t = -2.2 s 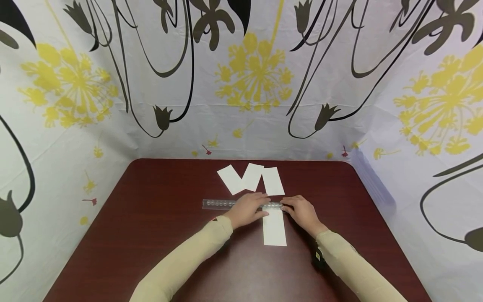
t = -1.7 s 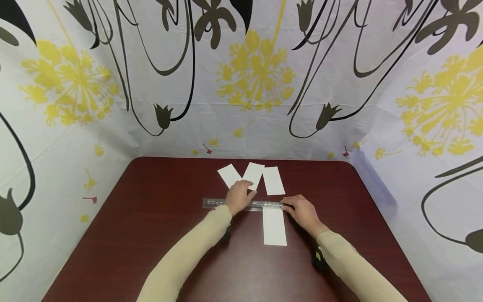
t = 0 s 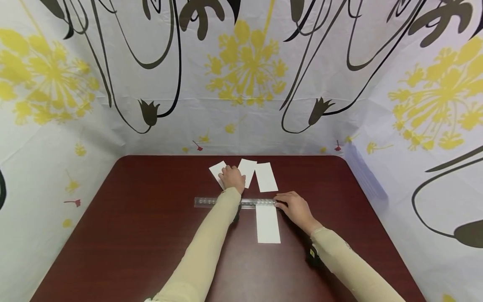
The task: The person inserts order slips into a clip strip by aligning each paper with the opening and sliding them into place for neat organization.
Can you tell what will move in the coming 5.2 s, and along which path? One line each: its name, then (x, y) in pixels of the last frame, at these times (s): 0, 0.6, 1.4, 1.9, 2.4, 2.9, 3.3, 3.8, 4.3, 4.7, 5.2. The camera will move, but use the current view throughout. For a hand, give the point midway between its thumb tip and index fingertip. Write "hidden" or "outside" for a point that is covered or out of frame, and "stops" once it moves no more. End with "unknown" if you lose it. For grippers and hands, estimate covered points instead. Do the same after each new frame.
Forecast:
white paper order slip: (246, 174) (245, 173) (245, 173) (244, 173) (242, 172) (242, 173) (239, 169) (236, 167) (224, 168) (209, 171) (197, 179)
left hand: (244, 173) (240, 173) (240, 174) (239, 173) (237, 174) (234, 175) (233, 173) (230, 170) (218, 173) (204, 177) (191, 183)

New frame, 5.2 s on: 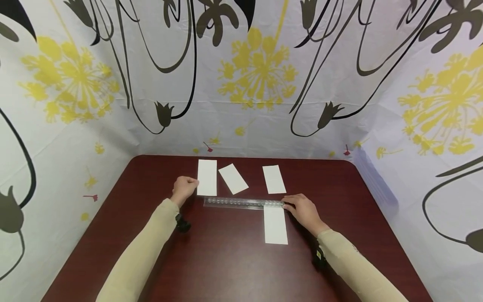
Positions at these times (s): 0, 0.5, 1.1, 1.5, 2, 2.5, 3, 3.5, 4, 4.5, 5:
white paper order slip: (208, 178) (203, 181) (193, 194) (190, 205) (189, 213) (191, 218) (194, 218) stops
left hand: (202, 182) (196, 186) (187, 200) (184, 210) (183, 219) (184, 224) (187, 223) (188, 223) stops

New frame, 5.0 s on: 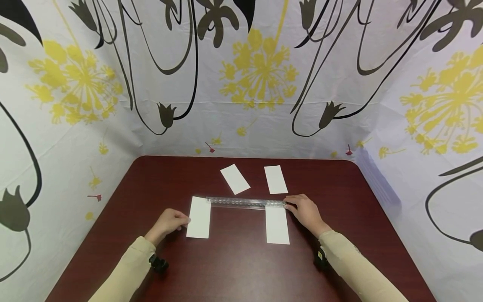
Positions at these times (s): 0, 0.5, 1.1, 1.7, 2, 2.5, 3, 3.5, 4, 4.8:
left hand: (193, 223) (195, 222) (197, 222) (198, 223) (197, 222) (197, 215) (211, 220) (212, 226) (212, 226) unknown

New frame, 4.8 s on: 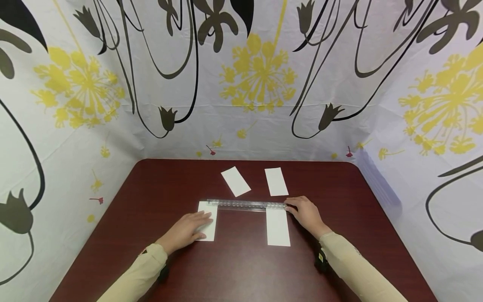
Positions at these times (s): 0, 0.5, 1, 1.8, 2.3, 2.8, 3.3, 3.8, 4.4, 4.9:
white paper order slip: (207, 221) (208, 221) (211, 221) (213, 221) (214, 220) (214, 221) (215, 221) (217, 221) stops

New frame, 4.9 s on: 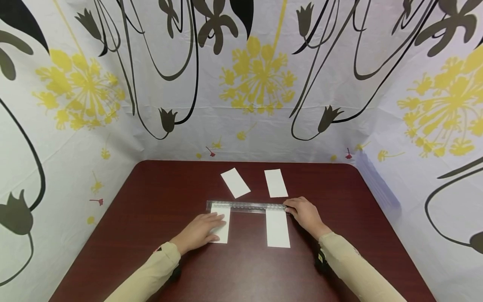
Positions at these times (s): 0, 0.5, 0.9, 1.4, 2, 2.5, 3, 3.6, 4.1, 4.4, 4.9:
white paper order slip: (219, 222) (222, 222) (224, 222) (227, 223) (230, 223) (233, 223) (234, 223) (237, 223) (241, 223) (243, 223) hidden
left hand: (227, 231) (229, 231) (231, 231) (234, 231) (238, 231) (240, 231) stops

